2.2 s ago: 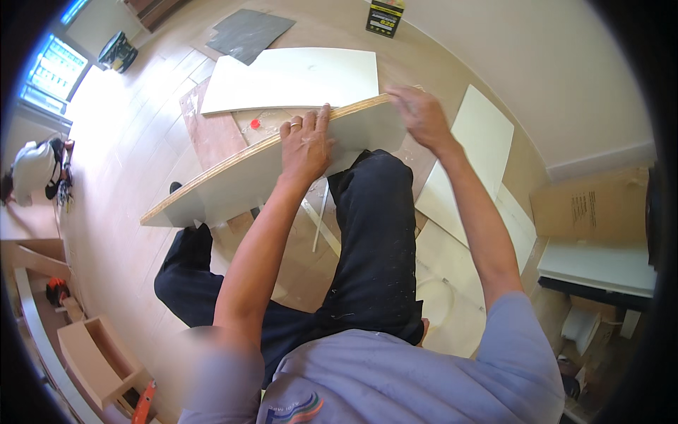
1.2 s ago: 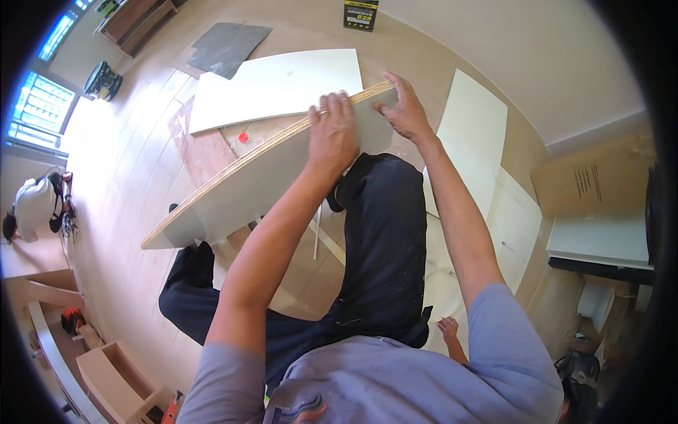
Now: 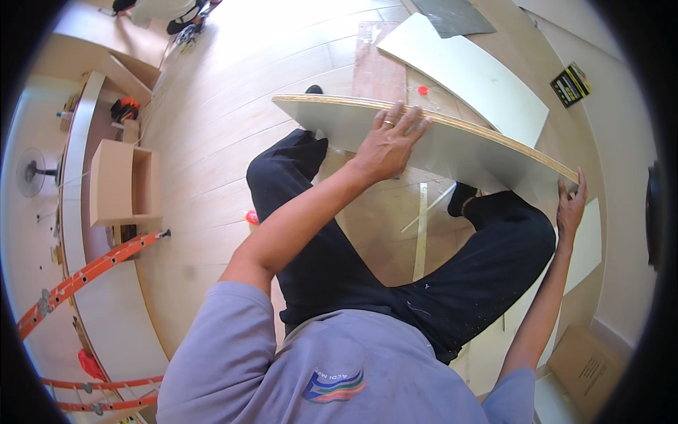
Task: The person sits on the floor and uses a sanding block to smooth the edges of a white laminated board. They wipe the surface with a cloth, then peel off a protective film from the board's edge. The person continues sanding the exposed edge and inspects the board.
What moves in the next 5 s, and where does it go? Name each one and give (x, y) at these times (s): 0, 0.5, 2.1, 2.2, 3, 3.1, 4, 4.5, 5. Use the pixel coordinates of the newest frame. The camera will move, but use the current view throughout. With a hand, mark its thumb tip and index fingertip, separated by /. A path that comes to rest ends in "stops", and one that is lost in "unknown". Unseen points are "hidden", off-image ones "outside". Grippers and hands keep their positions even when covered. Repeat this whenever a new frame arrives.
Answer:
white laminated plywood board: (434, 140) (426, 143) (448, 151) (450, 152) (489, 138) (478, 121) (440, 158) (456, 166) (440, 159)
left hand: (408, 146)/(421, 114) (342, 146)/(324, 117) (387, 143)/(387, 116) (386, 142)/(386, 115) (407, 130)/(408, 116) (370, 122)/(373, 109) (353, 158)/(353, 126) (415, 179)/(443, 158) (332, 139)/(331, 122)
right hand: (562, 178)/(578, 167) (566, 185)/(582, 176) (553, 215)/(565, 203) (557, 222)/(571, 212) (434, 319)/(438, 327) (433, 312)/(436, 321) (446, 317)/(447, 316) (494, 361)/(492, 359) unknown

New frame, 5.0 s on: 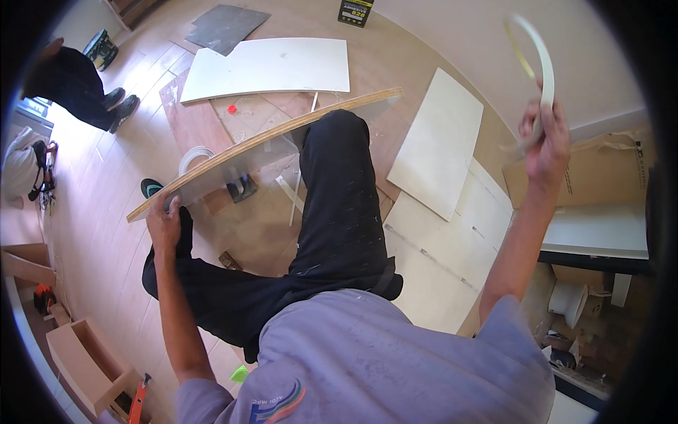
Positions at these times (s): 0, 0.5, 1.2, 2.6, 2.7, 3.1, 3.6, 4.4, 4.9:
white laminated plywood board: (260, 151) (188, 181) (272, 139) (278, 137) (277, 137) (275, 138) (277, 138) (275, 140) (273, 142)
curled white edge banding strip: (538, 58) (163, 34) (209, 108) (230, 113) (228, 113) (224, 110) stops
left hand: (175, 201)/(167, 190) (237, 133)/(212, 101) (201, 118)/(202, 127) (223, 133)/(210, 149) (222, 133)/(209, 149) (224, 135)/(213, 147) (227, 135)/(213, 149) (227, 133)/(217, 145) (226, 133)/(218, 145)
right hand: (547, 105)/(538, 83) (278, 51)/(254, 25) (396, 105)/(402, 88) (404, 89)/(403, 96) (408, 91)/(406, 97) (398, 94)/(399, 98) (402, 95)/(407, 95) (409, 114)/(394, 93) (388, 86)/(397, 93)

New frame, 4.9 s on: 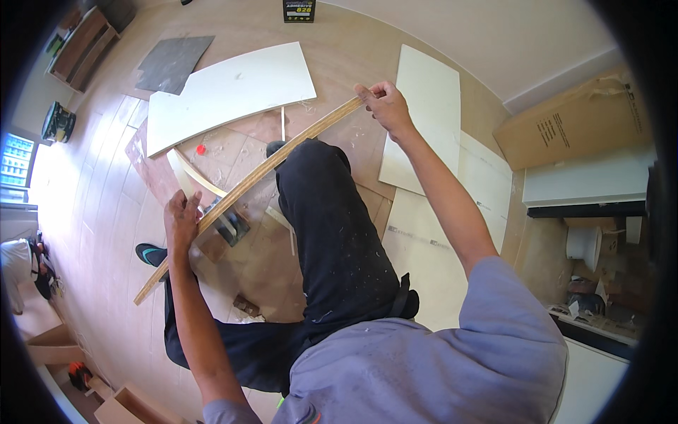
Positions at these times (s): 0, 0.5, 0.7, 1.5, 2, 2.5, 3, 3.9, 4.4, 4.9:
white laminated plywood board: (251, 182) (254, 181) (252, 181) (253, 180) (244, 187) (244, 187) (244, 187) (241, 195) (245, 196) (247, 196)
curled white edge banding strip: (184, 172) (184, 170) (184, 170) (184, 172) (181, 170) (127, 152) (182, 266) (176, 253) (180, 250) (183, 249)
left hand: (199, 192)/(195, 206) (200, 193)/(196, 208) (199, 193)/(196, 208) (197, 196)/(194, 210) (187, 184)/(190, 201) (190, 220)/(193, 211) (166, 315)/(161, 308) (139, 297)/(134, 292) (144, 298)/(139, 294) (145, 300)/(140, 295)
right hand: (358, 90)/(369, 93) (378, 91)/(373, 94) (371, 91)/(372, 95) (366, 87)/(349, 84) (375, 171)/(372, 171) (273, 157)/(228, 107) (219, 220)/(182, 212) (176, 261)/(171, 248) (182, 255)/(177, 242) (185, 254)/(179, 242)

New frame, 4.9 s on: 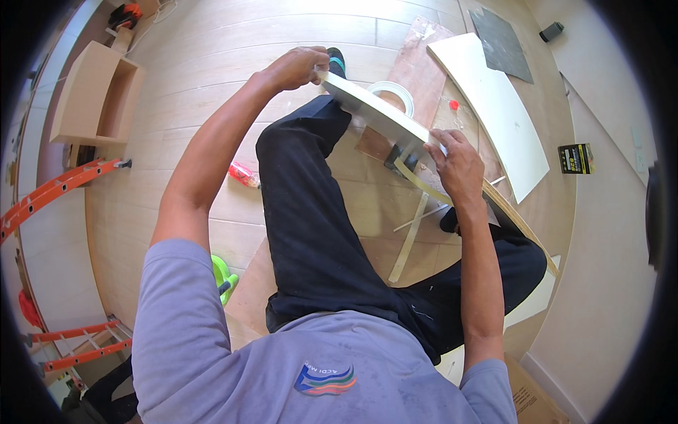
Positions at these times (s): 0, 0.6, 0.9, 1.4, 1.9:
left hand: (317, 78)/(321, 70) (321, 81)/(325, 71) (321, 75)/(324, 71) (317, 74)/(323, 74) (330, 89)/(334, 79)

